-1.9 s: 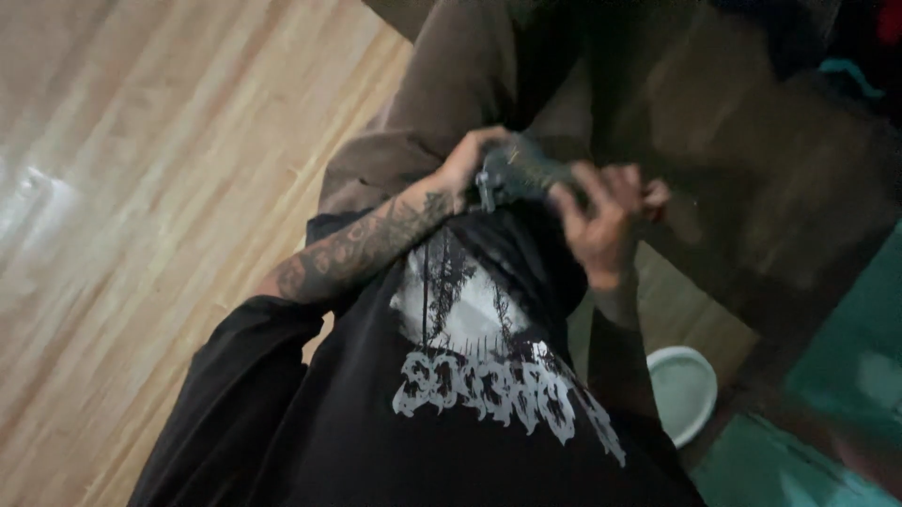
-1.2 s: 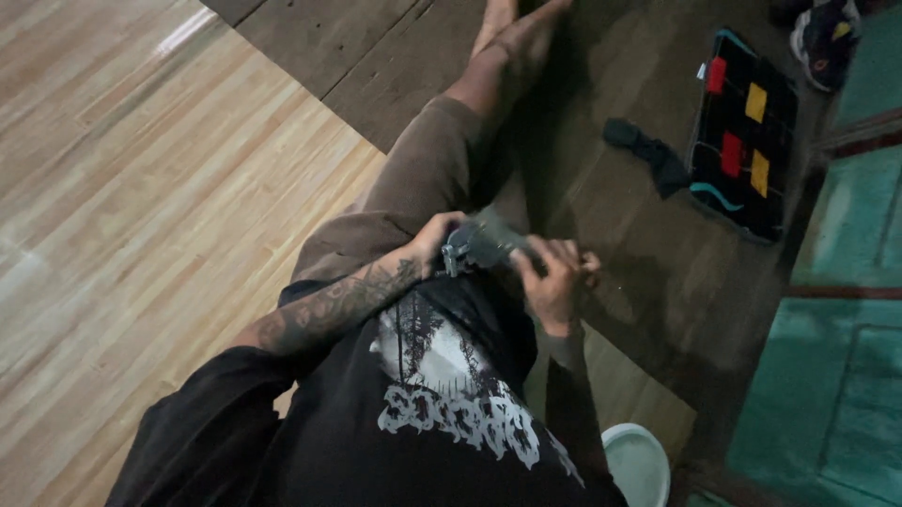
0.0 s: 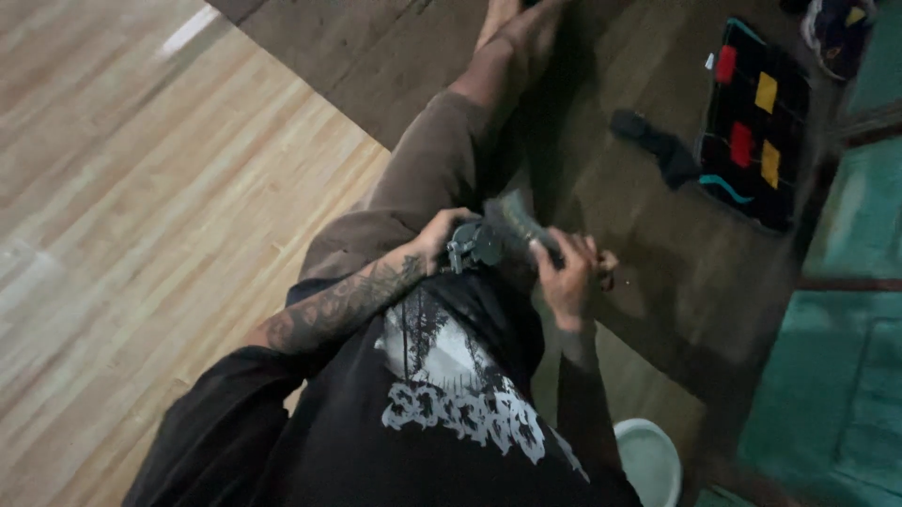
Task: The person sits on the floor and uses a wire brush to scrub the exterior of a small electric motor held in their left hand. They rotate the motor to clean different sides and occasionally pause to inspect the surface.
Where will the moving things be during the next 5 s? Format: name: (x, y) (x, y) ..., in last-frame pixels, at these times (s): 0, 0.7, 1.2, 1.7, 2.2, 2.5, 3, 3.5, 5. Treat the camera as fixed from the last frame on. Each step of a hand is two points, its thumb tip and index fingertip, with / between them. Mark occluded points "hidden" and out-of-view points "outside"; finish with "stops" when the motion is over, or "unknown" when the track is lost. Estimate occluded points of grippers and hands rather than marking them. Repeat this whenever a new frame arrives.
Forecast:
small grey metal motor: (474, 245) (456, 244) (458, 247) (450, 244) (460, 239) (454, 246) (461, 248) stops
wire brush with red handle: (545, 241) (520, 253) (510, 253) (509, 249) (524, 239) (511, 247) (522, 243) (524, 239) (531, 234)
left hand: (484, 211)/(482, 223) (456, 223)/(470, 217) (422, 271)/(464, 241) (432, 243)/(458, 237) (452, 229)/(466, 227) (448, 227)/(463, 227) (465, 214)/(465, 225) (457, 219)/(457, 229) (469, 216)/(470, 229)
right hand: (527, 246)/(542, 232) (505, 256)/(519, 240) (499, 254)/(512, 240) (501, 251)/(515, 238) (511, 244)/(524, 236) (507, 250)/(519, 240) (507, 251)/(523, 238) stops

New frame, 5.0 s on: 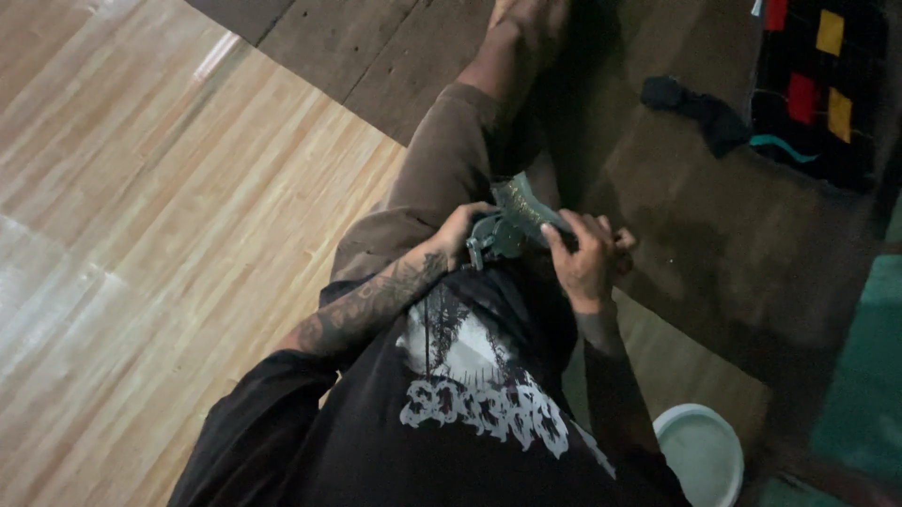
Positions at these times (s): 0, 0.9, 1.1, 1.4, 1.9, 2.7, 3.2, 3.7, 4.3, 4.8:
wire brush with red handle: (557, 223) (544, 239) (542, 238) (543, 240) (544, 236) (557, 228) (552, 231) (556, 233) (563, 220) (538, 240)

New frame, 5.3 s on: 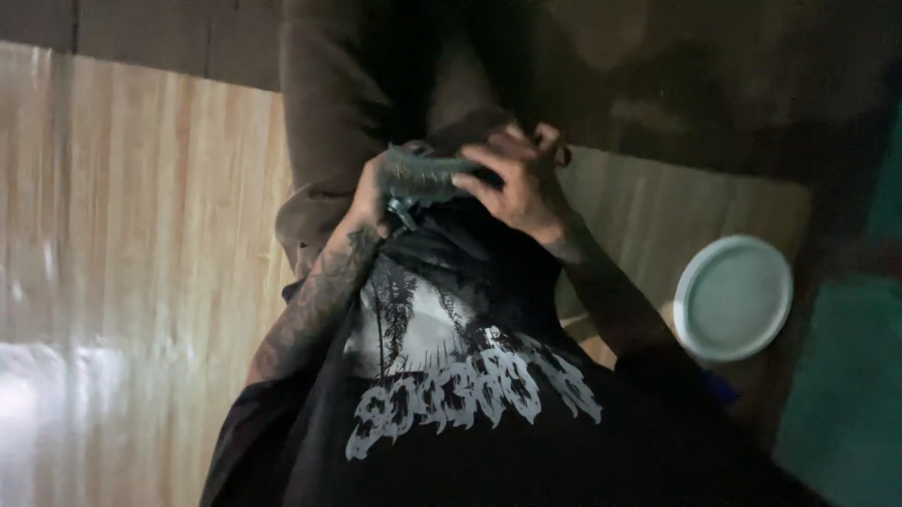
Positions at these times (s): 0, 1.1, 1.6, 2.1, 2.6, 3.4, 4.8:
small grey metal motor: (419, 187) (408, 187) (413, 180) (421, 179) (429, 174) (433, 166) (446, 164)
wire brush with red handle: (469, 169) (466, 166) (469, 164) (479, 140) (482, 138) (486, 130) (457, 155)
left hand: (375, 237)/(415, 170) (384, 236)/(408, 151) (412, 163)/(421, 147) (408, 167)/(420, 142) (403, 161)/(423, 142) (395, 225)/(423, 140) (430, 144)/(431, 152)
right hand: (454, 176)/(466, 149) (449, 170)/(461, 152) (455, 166)/(469, 149) (469, 156)/(482, 132) (463, 160)/(477, 134) (467, 153)/(482, 131) (447, 165)/(457, 137)

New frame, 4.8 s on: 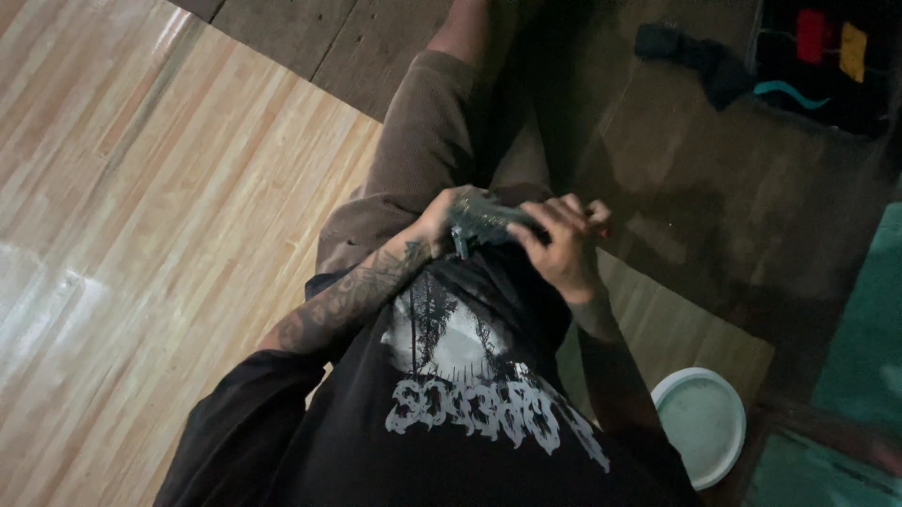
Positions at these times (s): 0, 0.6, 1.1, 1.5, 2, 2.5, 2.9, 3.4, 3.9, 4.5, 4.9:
wire brush with red handle: (524, 220) (527, 220) (527, 222) (548, 210) (535, 227) (535, 223) (543, 214) (559, 197) (554, 208) (551, 201) (517, 229)
left hand: (469, 206)/(467, 212) (455, 228)/(479, 199) (484, 227)/(490, 203) (488, 191)/(495, 204) stops
right hand: (515, 224)/(529, 206) (514, 227)/(528, 208) (519, 230)/(533, 215) (530, 224)/(546, 213) (529, 232)/(543, 221) (527, 224)/(539, 213) (527, 222)/(545, 214) (543, 210)/(553, 200) (536, 218)/(548, 210) (533, 215)/(547, 202) (513, 233)/(523, 219)

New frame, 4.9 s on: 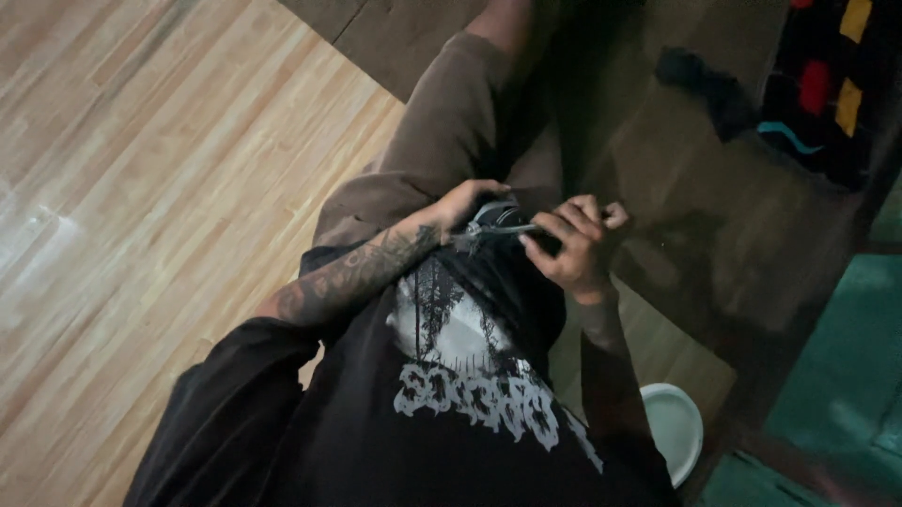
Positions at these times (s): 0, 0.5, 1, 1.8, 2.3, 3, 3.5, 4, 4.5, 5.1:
small grey metal motor: (493, 221) (495, 226) (498, 222) (499, 220) (499, 229) (501, 193) (556, 203) (529, 184) (502, 183) (492, 165)
wire brush with red handle: (534, 228) (547, 224) (567, 217) (567, 210) (556, 225) (687, 266) (633, 262) (616, 246) (664, 207) (589, 246)
left hand: (504, 184)/(508, 197) (504, 181)/(508, 196) (501, 178)/(505, 195) (509, 187)/(507, 200) (507, 186)/(504, 195) (492, 143)/(508, 154) (538, 152)/(588, 147) (505, 136)/(532, 144) (492, 133)/(515, 142) (456, 110)/(488, 117)
right hand: (529, 232)/(542, 220) (541, 224)/(557, 213) (548, 224)/(564, 212) (546, 224)/(562, 210) (542, 228)/(558, 217) (682, 268)/(687, 266) (652, 260)/(644, 258) (620, 256)/(608, 252) (677, 213)/(659, 209) (591, 241)/(585, 254)

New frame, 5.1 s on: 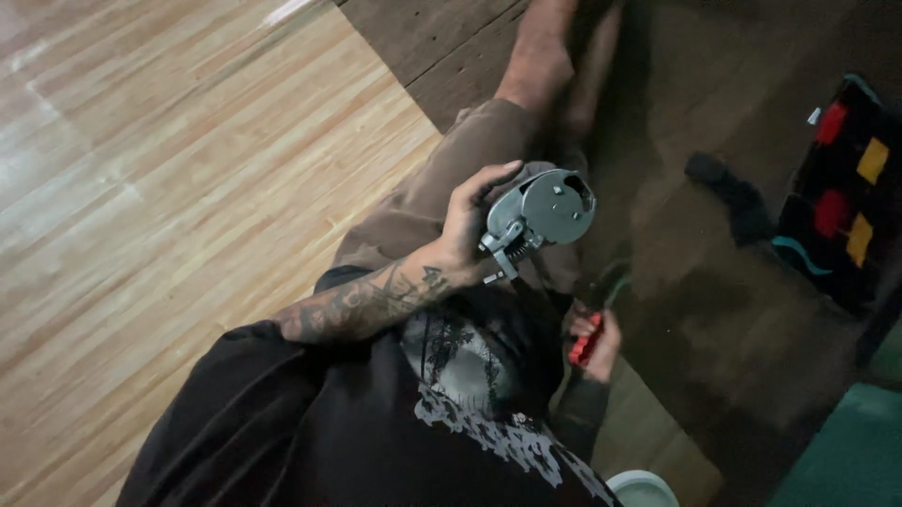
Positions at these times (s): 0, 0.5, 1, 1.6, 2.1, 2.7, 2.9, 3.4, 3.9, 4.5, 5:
small grey metal motor: (538, 215) (522, 198) (481, 208) (510, 178) (530, 210) (556, 221) (560, 209) (568, 213) (560, 216) (574, 216) (577, 222)
wire brush with red handle: (602, 310) (656, 286) (691, 255) (615, 235) (573, 257) (607, 236) (605, 241) (586, 235) (607, 228) (611, 231) (618, 225)
left hand: (518, 163)/(542, 174) (503, 193)/(528, 151) (460, 179)/(481, 181) (475, 151)/(486, 151) (535, 189)/(531, 173) (588, 194)/(566, 177) (567, 177)/(575, 181) (595, 181)/(579, 183) (563, 182)/(561, 183) (574, 188)/(565, 184) (574, 196)/(580, 197)
right hand: (605, 306)/(596, 318) (667, 295)/(658, 302) (669, 282)/(667, 271) (581, 288)/(603, 254) (567, 297)/(585, 261) (590, 273)/(605, 245) (594, 270)/(607, 246) (575, 264)/(595, 238) (588, 261)/(614, 237) (585, 264)/(615, 233) (589, 257)/(620, 231)

